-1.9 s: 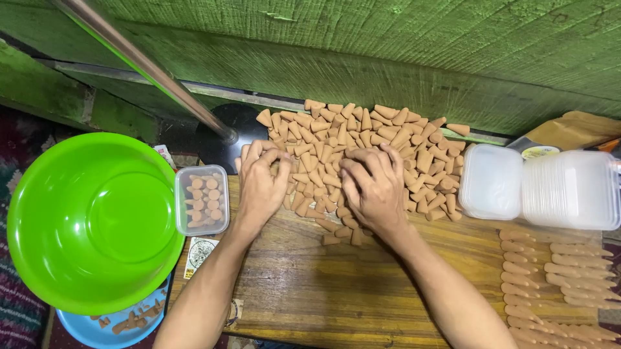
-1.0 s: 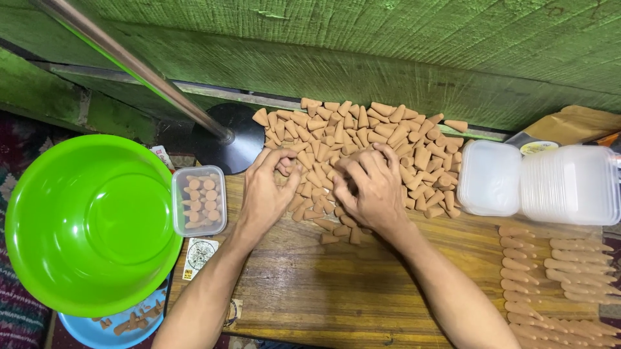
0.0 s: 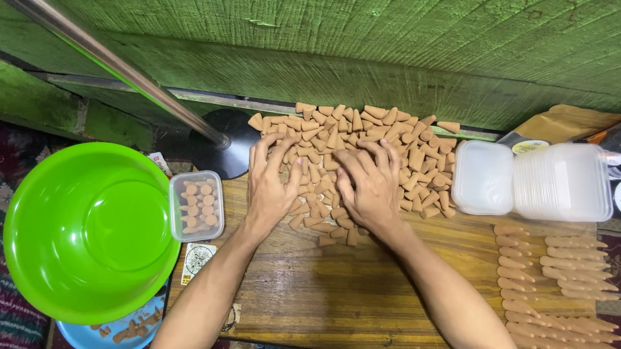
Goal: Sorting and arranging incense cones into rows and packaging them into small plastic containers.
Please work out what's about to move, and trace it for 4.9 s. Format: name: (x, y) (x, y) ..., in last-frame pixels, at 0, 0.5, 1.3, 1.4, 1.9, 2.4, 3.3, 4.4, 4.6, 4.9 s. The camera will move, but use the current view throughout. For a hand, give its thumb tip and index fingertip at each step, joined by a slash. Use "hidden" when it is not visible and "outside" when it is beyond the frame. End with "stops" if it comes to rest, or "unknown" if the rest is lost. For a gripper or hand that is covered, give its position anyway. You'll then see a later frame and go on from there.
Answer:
brown incense cone: hidden hidden (321, 149) (331, 161) (372, 193) (466, 318) outside outside stops
left hand: (300, 160)/(298, 140) (309, 160)/(303, 150) (328, 157)/(321, 150) (338, 171)/(333, 165) (384, 217)/(392, 209) outside outside outside stops
right hand: (337, 166)/(335, 153) (327, 171)/(340, 174) (341, 165)/(347, 155) (338, 170)/(346, 160) (383, 212)/(387, 202) outside/(503, 345) outside outside outside outside

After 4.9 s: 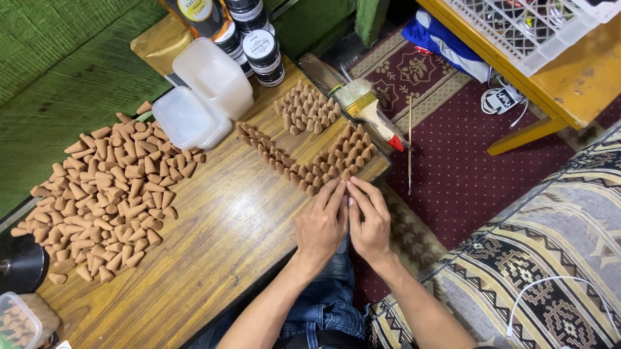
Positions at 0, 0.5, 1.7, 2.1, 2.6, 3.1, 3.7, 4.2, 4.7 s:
brown incense cone: hidden hidden hidden hidden (177, 163) (163, 179) (219, 229) (312, 221) (337, 197)
left hand: (344, 196)/(346, 181) (344, 197)/(346, 181) (166, 214)/(160, 197) (158, 171)/(159, 155) (172, 163)/(166, 157) (170, 187)/(158, 172) (223, 235)/(217, 228) (316, 231)/(313, 218) (339, 218)/(337, 198)
right hand: (350, 196)/(345, 181) (350, 197)/(345, 181) (174, 205)/(169, 185) (171, 179)/(166, 160) (172, 178)/(172, 168) (166, 185)/(161, 172) (223, 239)/(214, 228) (315, 226)/(312, 218) (338, 199)/(339, 193)

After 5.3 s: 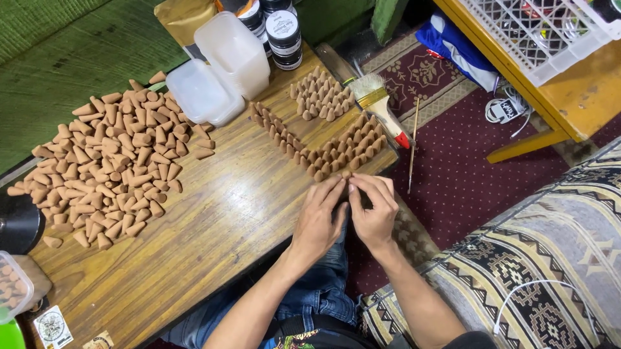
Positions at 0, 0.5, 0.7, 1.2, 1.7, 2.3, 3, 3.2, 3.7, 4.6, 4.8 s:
brown incense cone: (346, 174) (347, 172) (346, 171) (345, 170) (346, 170) (343, 170) (341, 169) (342, 170) (343, 169) (347, 165) (341, 162)
right hand: (350, 182)/(348, 180) (350, 183)/(347, 177) (351, 182)/(347, 177) (350, 182)/(345, 175) (349, 182)/(345, 175) (344, 173)/(346, 162) (342, 167)/(345, 162) (343, 167)/(347, 162) (340, 165)/(345, 162) (338, 165)/(346, 157) (335, 168)/(346, 156)

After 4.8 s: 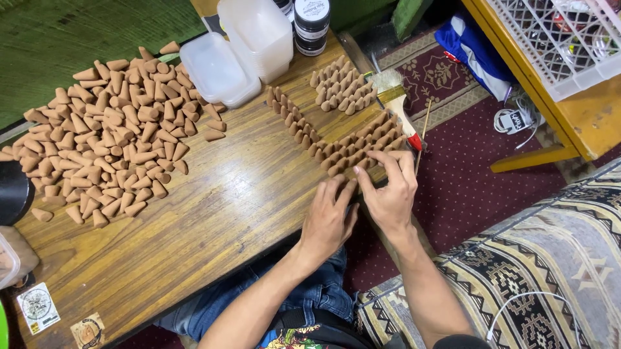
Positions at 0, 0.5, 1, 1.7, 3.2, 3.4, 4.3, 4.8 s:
left hand: (356, 202)/(355, 180) (319, 204)/(317, 188) (204, 142)/(194, 122) (195, 101)/(201, 92) (171, 115)/(166, 98) (165, 115)/(160, 92) (157, 110)/(150, 99) (92, 89)/(101, 84)
right hand: (355, 165)/(368, 153) (334, 178)/(345, 167) (215, 137)/(203, 118) (202, 98)/(197, 81) (185, 133)/(185, 99) (186, 132)/(176, 93) (171, 139)/(167, 117) (169, 98)/(171, 87)

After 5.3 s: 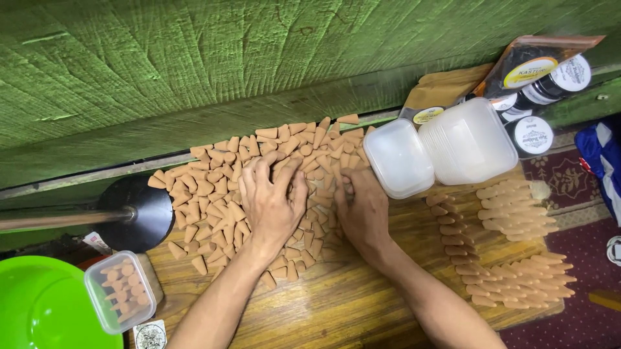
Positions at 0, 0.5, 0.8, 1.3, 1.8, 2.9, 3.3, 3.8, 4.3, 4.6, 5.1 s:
brown incense cone: hidden (331, 183) (325, 187) (334, 184) (334, 185) (496, 321) (493, 309) (493, 310) (494, 307) stops
left hand: (300, 171)/(301, 162) (305, 171)/(300, 167) (311, 176)/(311, 169) (330, 187)/(329, 182) (335, 197)/(342, 190) (515, 345)/(524, 342) (515, 334)/(516, 328) (514, 343)/(519, 339) outside/(525, 339) (505, 346)/(520, 341) (504, 348)/(517, 347)
right hand: (340, 181)/(339, 175) (344, 184)/(332, 176) (337, 193)/(327, 184) (342, 187)/(339, 176) (339, 200)/(345, 186) outside outside/(540, 347) outside/(533, 342) outside/(524, 339) outside/(525, 341) (501, 347)/(513, 340)

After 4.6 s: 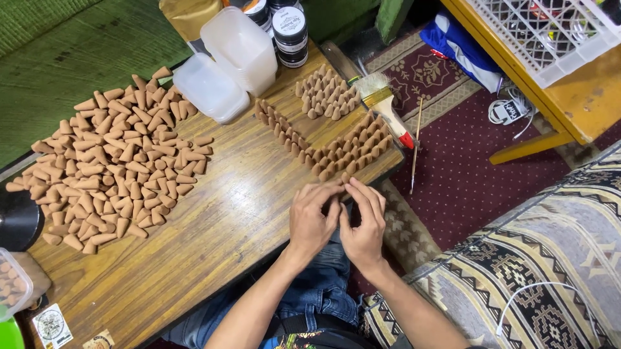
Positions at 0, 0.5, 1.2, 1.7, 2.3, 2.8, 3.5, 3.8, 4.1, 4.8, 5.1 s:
brown incense cone: hidden hidden hidden hidden hidden hidden hidden hidden hidden (72, 167) (54, 169)
left hand: (337, 197)/(345, 187) (336, 199)/(343, 192) (337, 199)/(344, 194) (336, 198)/(343, 194) (335, 200)/(342, 196) (332, 203)/(338, 198) (186, 219)/(192, 210) (111, 181)/(109, 170) (111, 149)/(96, 136) (78, 162)/(70, 160) (60, 162)/(49, 158)
right hand: (340, 203)/(344, 184) (341, 201)/(342, 189) (340, 201)/(342, 192) (340, 200)/(340, 192) (340, 200)/(339, 193) (337, 201)/(337, 194) (193, 210)/(186, 207) (146, 164)/(141, 157) (140, 149)/(140, 141) (130, 158)/(121, 149) (138, 158)/(133, 152)

